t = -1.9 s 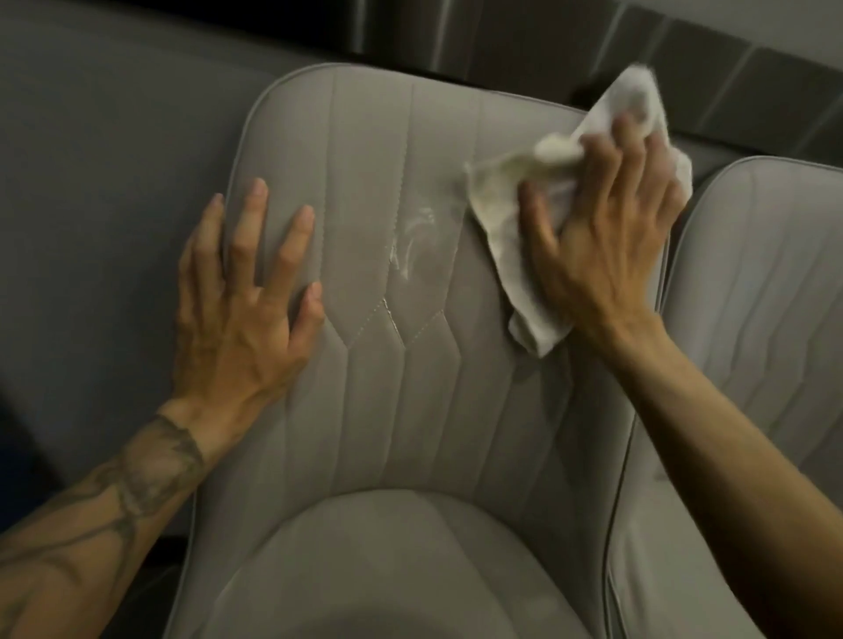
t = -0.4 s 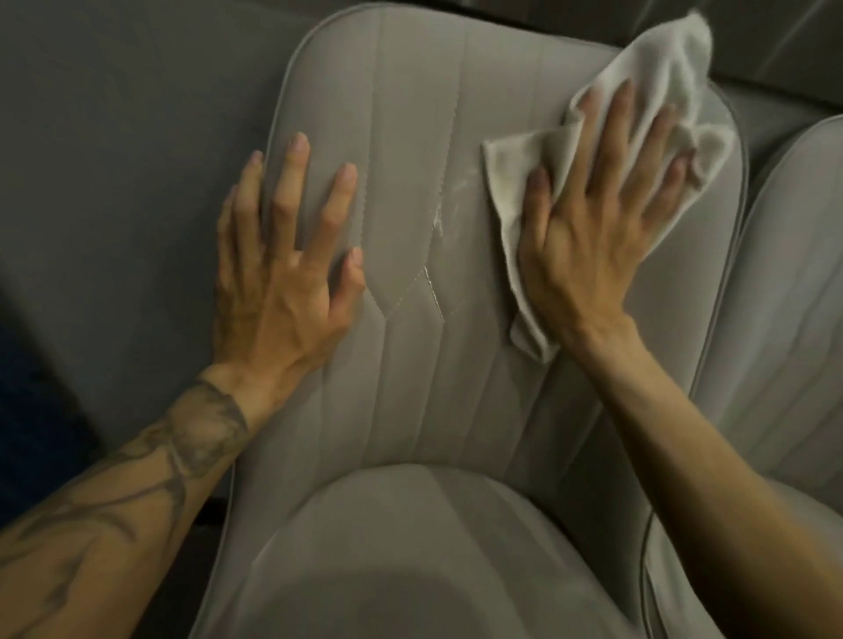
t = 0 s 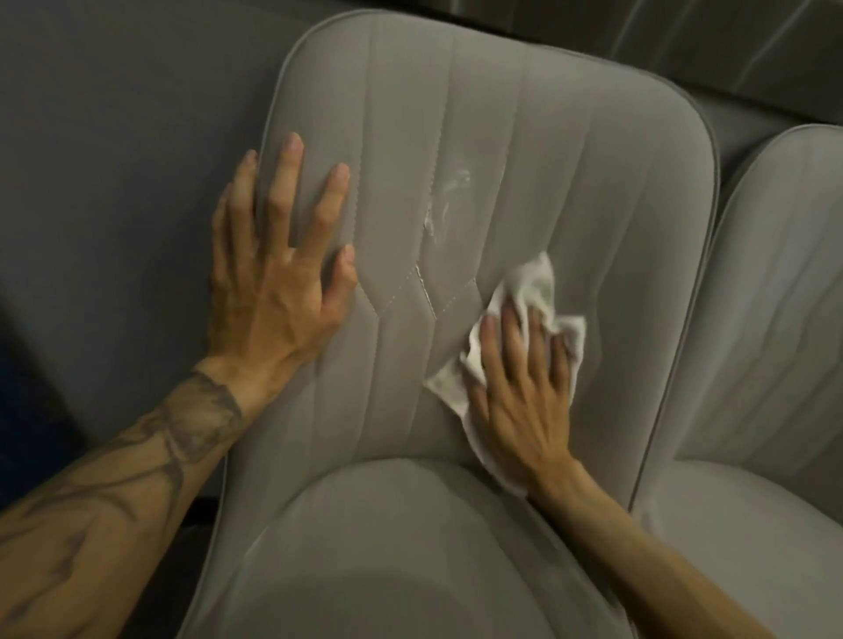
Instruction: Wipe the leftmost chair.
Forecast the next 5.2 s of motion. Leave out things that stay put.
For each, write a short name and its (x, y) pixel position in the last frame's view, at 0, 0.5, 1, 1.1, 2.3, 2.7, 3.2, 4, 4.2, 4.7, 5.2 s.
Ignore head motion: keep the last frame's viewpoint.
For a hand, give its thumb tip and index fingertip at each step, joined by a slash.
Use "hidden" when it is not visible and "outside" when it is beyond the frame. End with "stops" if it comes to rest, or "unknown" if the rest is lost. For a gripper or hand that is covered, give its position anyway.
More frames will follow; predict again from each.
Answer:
white towel: (511, 356) (492, 366) (539, 186) (536, 183) (471, 136) (416, 315) (403, 356) (349, 222) (365, 106) (362, 106) (275, 237)
left hand: (337, 241)/(326, 163) (333, 242)/(324, 164) (333, 241)/(324, 163) (337, 242)/(327, 165) (326, 237)/(325, 164) (333, 236)/(327, 165) (328, 233)/(324, 165) (308, 288)/(259, 210) (296, 298)/(254, 222) (268, 343)/(235, 269) (231, 491)/(221, 428)
right hand: (476, 366)/(496, 309) (459, 373)/(487, 322) (494, 199)/(544, 133) (490, 192)/(543, 130) (436, 147)/(461, 65) (398, 334)/(395, 274) (374, 367)/(379, 309) (305, 264)/(308, 190) (330, 97)/(326, 11) (316, 84)/outside (239, 272)/(225, 221)

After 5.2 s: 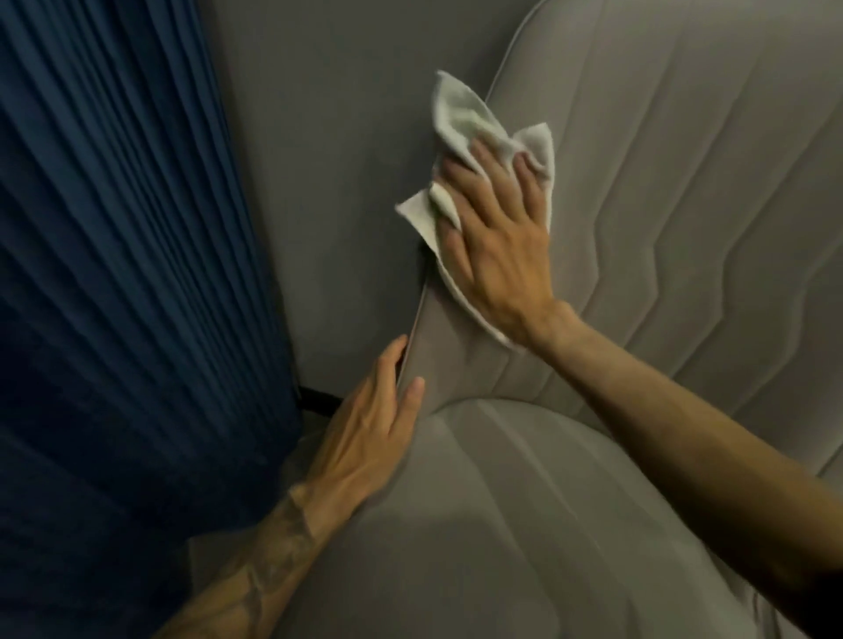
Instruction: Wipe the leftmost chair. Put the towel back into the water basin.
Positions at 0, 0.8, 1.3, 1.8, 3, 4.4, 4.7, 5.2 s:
white towel: (482, 184) (478, 494) (403, 563) outside hidden hidden hidden hidden
left hand: (419, 378)/(409, 335) (349, 549)/(333, 487) (298, 632)/(297, 551) outside unknown
right hand: (450, 211)/(445, 169) (439, 524)/(419, 478) (329, 620)/(322, 552) outside unknown

